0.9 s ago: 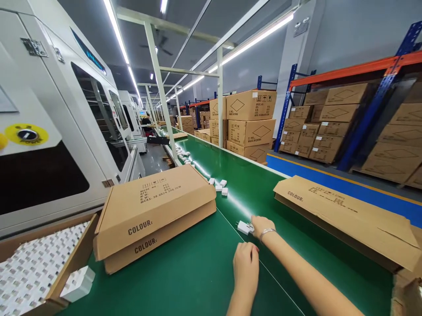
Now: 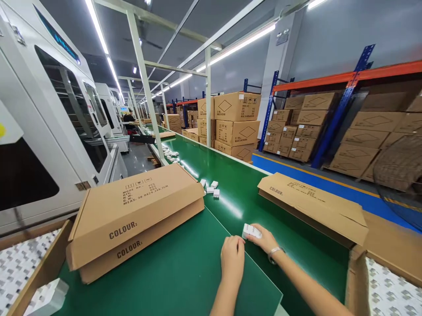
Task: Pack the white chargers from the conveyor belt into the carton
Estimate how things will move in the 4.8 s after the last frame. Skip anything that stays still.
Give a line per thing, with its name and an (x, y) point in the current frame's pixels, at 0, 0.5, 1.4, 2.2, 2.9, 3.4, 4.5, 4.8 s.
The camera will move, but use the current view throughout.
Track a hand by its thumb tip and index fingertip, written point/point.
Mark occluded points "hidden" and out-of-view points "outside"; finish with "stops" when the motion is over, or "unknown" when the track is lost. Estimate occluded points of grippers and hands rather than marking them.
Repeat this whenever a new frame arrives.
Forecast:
bunch of three white chargers: (251, 232) (252, 230) outside outside outside hidden hidden hidden
right hand: (247, 235)/(248, 228) (246, 234)/(250, 225) (367, 288)/outside (394, 307)/outside outside unknown

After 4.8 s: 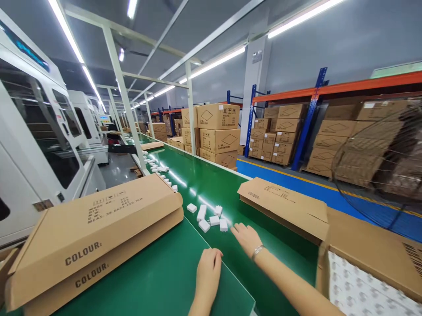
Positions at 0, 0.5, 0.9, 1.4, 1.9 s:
pair of white chargers: (216, 221) (214, 221) (238, 240) outside hidden
right hand: (238, 236)/(231, 234) (221, 225)/(220, 224) unknown

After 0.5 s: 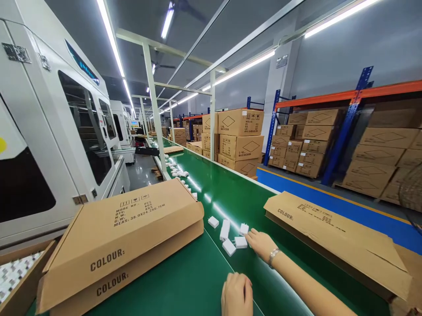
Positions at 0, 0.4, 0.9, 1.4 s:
pair of white chargers: (241, 242) (291, 289) hidden hidden

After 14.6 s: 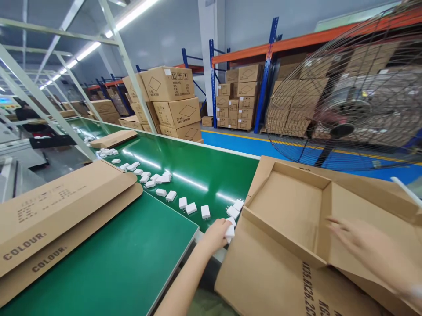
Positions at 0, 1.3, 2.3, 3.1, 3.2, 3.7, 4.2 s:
empty flat cardboard carton: (303, 215) (292, 231) stops
row of white chargers: (229, 230) (242, 311) (284, 252) (249, 256) stops
white USB charger: hidden (285, 284) (305, 261) (265, 267) stops
handful of white chargers: hidden hidden hidden hidden (216, 218) (216, 216) (225, 217)
left hand: (223, 237)/(231, 230) outside/(240, 298) (267, 250)/(282, 241) (233, 220)/(243, 219) (219, 221)/(224, 218) (220, 224)/(221, 217) (226, 221)/(228, 219)
right hand: (327, 223)/(323, 220) (295, 284)/(275, 267) (303, 266)/(300, 252) (263, 273)/(259, 248) (264, 243)/(264, 230) (232, 203)/(235, 200) (230, 213)/(232, 209)

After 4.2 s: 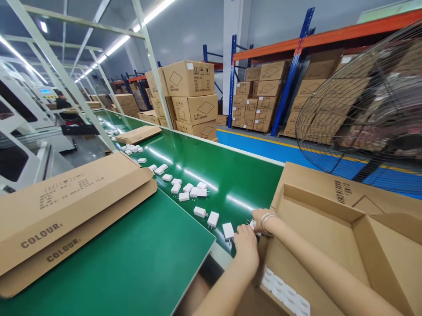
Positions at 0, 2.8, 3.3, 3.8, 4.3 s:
handful of white chargers: hidden (246, 233) (257, 233) (248, 233) (221, 240)
left hand: (247, 235)/(248, 233) (252, 245)/(252, 239) (253, 243)/(252, 221) (248, 227)/(254, 220) (222, 247)/(226, 235)
right hand: (251, 226)/(253, 221) outside/(347, 314) (325, 306)/(311, 298) (284, 253)/(276, 249) (249, 240)/(244, 231)

